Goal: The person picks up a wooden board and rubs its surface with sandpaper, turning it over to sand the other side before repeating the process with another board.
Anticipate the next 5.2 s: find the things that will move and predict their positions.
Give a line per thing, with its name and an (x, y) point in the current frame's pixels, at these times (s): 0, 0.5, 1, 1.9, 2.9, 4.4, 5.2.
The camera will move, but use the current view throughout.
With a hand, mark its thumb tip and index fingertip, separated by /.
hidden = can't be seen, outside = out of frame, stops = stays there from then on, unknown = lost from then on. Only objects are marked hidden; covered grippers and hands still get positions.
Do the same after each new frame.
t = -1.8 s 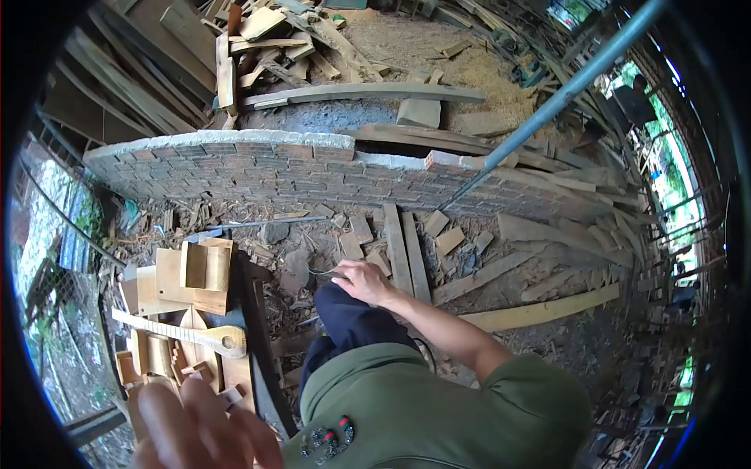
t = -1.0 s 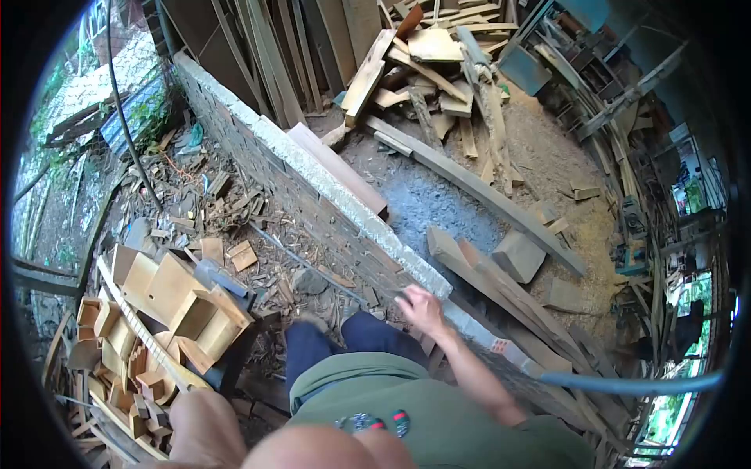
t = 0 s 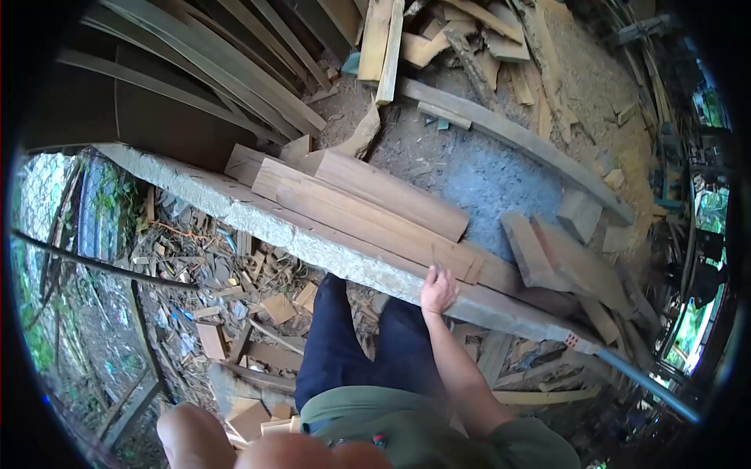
dark sandpaper sheet: (435, 269) (439, 268) (472, 238) (480, 217) (412, 189) (397, 203) (407, 194)
pale wooden board: (393, 193) (393, 193) (393, 193) (394, 182) (309, 247) (333, 242) (312, 248)
right hand: (431, 265)/(437, 267) (435, 268)/(441, 264) (473, 236)/(463, 236) (476, 217)/(472, 223) (414, 206)/(411, 186) (395, 220)/(397, 199) (395, 211)/(398, 192)

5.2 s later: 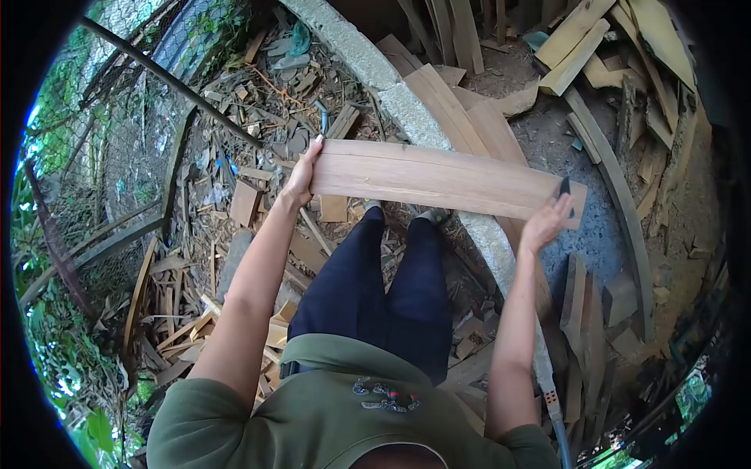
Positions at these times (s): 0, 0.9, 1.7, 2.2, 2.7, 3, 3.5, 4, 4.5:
dark sandpaper sheet: (564, 193) (348, 175) (460, 194) (481, 179) (546, 189) (437, 195) (511, 204) (578, 196) (536, 192)
left hand: (318, 138)/(331, 143) (312, 138)/(340, 148) (333, 146)/(345, 153) (322, 137)/(340, 145) (321, 139)/(334, 143) (321, 137)/(337, 143) (317, 138)/(327, 141) (321, 134)/(336, 146) (316, 136)/(335, 146)
right hand: (545, 200)/(558, 186) (351, 191)/(342, 171) (445, 206)/(458, 191) (469, 192)/(480, 178) (529, 200)/(539, 187) (448, 208)/(448, 188) (513, 221)/(514, 197) (560, 189)/(572, 181) (509, 180)/(528, 165)

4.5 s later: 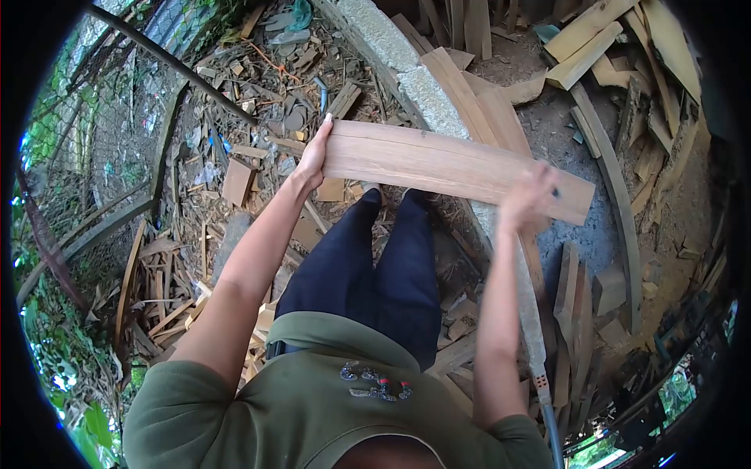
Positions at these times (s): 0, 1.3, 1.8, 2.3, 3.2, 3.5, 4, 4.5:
dark sandpaper sheet: (548, 186) (414, 154) (461, 181) (461, 182) (415, 175) (571, 206) (593, 204) (554, 182)
left hand: (328, 116)/(345, 126) (331, 119)/(356, 129) (342, 121)/(355, 132) (341, 123)/(354, 132) (312, 114)/(339, 123) (332, 116)/(335, 119) (331, 118)/(330, 118) (333, 115)/(343, 124)
right hand: (523, 172)/(543, 160) (411, 170)/(411, 147) (446, 194)/(457, 173) (446, 195)/(455, 172) (407, 190)/(410, 167) (556, 202)/(571, 198) (575, 202)/(592, 198) (535, 186)/(552, 173)

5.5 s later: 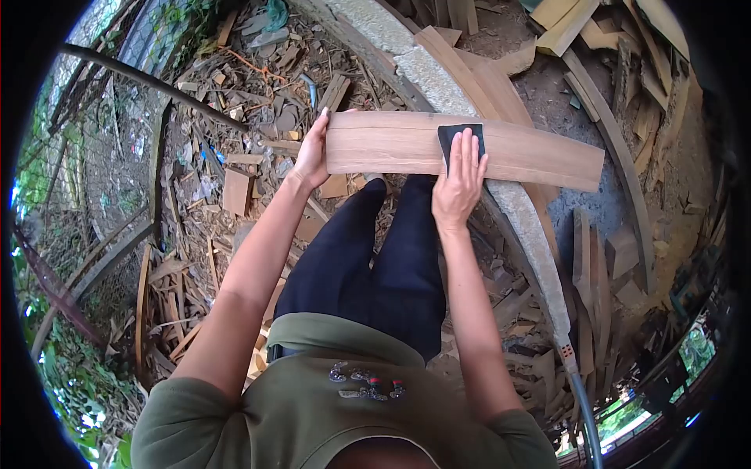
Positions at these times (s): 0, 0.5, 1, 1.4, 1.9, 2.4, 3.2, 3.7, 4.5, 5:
dark sandpaper sheet: (461, 143) (422, 166) (410, 177) (481, 155) (553, 153) (574, 152) (597, 160) (605, 163) (547, 112) (490, 76)
pale wooden board: (467, 147) (465, 145) (468, 147) (467, 146) (473, 148) (474, 152) (476, 150) (478, 152) (404, 54) (348, 1)
left hand: (323, 109)/(354, 113) (326, 108)/(351, 118) (327, 109)/(350, 124) (326, 108)/(348, 123) (330, 109)/(347, 129) (330, 111)/(335, 135) (331, 109)/(335, 135) (332, 111)/(333, 132) outside outside
right hand: (448, 161)/(459, 133) (425, 186)/(411, 158) (416, 195)/(399, 171) (475, 173)/(473, 145) (526, 163)/(539, 143) (553, 157)/(573, 147) (580, 165)/(593, 155) (599, 161)/(606, 157) (576, 123)/(562, 121) (494, 76)/(483, 75)

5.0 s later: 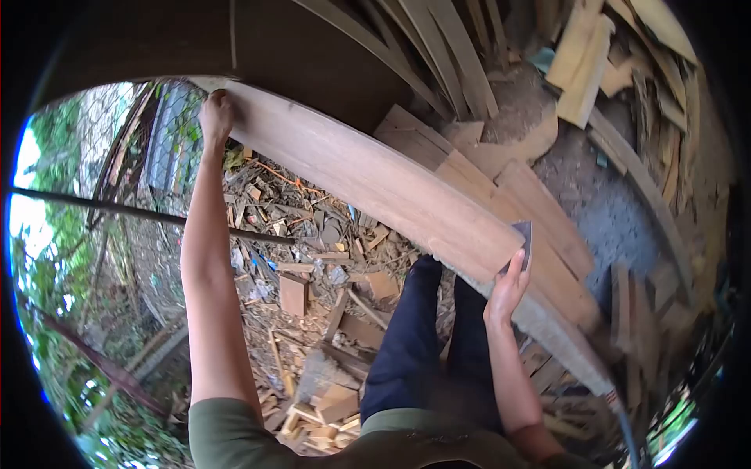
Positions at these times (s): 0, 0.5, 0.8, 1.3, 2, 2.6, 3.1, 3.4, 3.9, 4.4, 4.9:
dark sandpaper sheet: (520, 245) (519, 251) (518, 263) (505, 231) (583, 309) (585, 310) (583, 311) (583, 310) (584, 310) (585, 308) (595, 320)
pale wooden board: (370, 176) (375, 184) (345, 190) (333, 194) (404, 216) stops
wooden board with a knot: (547, 216) (547, 216) (547, 216) (547, 216) (547, 216) (557, 232) (564, 239) (562, 236) (563, 236) (560, 253) (599, 290)
left hand: (223, 96)/(224, 91) (280, 129)/(282, 136) (260, 128)/(272, 141) (276, 142)/(282, 147) (539, 189)/(535, 169) (523, 198)/(514, 170) (535, 199)/(547, 176) (534, 209)/(544, 190) (532, 212)/(543, 193) (532, 215)/(534, 209) (597, 288)/(590, 272)
right hand: (523, 250)/(514, 239) (526, 259)/(517, 248) (521, 281)/(525, 261) (508, 251)/(512, 230) (578, 320)/(584, 311) (580, 321)/(585, 313) (579, 321)/(584, 313) (579, 320)/(584, 313) (579, 319)/(586, 312) (582, 318)/(585, 312) (590, 329)/(591, 324)

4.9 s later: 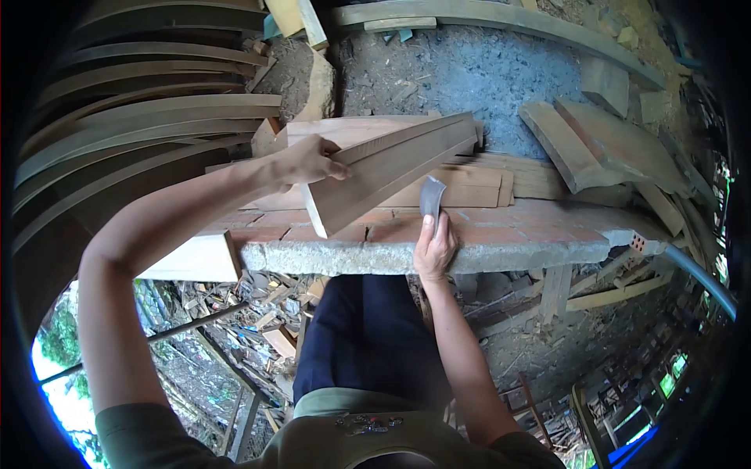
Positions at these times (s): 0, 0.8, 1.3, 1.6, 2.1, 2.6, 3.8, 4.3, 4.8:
dark sandpaper sheet: (431, 198) (367, 207) (399, 162) (352, 231) (426, 158) (475, 160) (277, 306) (249, 331) (256, 338)
wooden board with a knot: (392, 165) (301, 312) (316, 278) (328, 265) (332, 262) (326, 266) (298, 297) (284, 309) (282, 313)
left hand: (346, 175)/(341, 164) (262, 357)/(261, 329) (248, 315)/(250, 309) (248, 307)/(255, 302) (246, 307)/(258, 296) (244, 311)/(257, 299) (238, 311)/(255, 295) (234, 317)/(250, 303) (230, 322)/(248, 303)
right hand: (428, 216)/(433, 207) (360, 226)/(353, 204) (388, 192)/(384, 167) (363, 249)/(347, 232) (423, 183)/(419, 158) (462, 178)/(470, 152) (291, 315)/(272, 304) (261, 337)/(243, 329) (268, 345)/(250, 337)

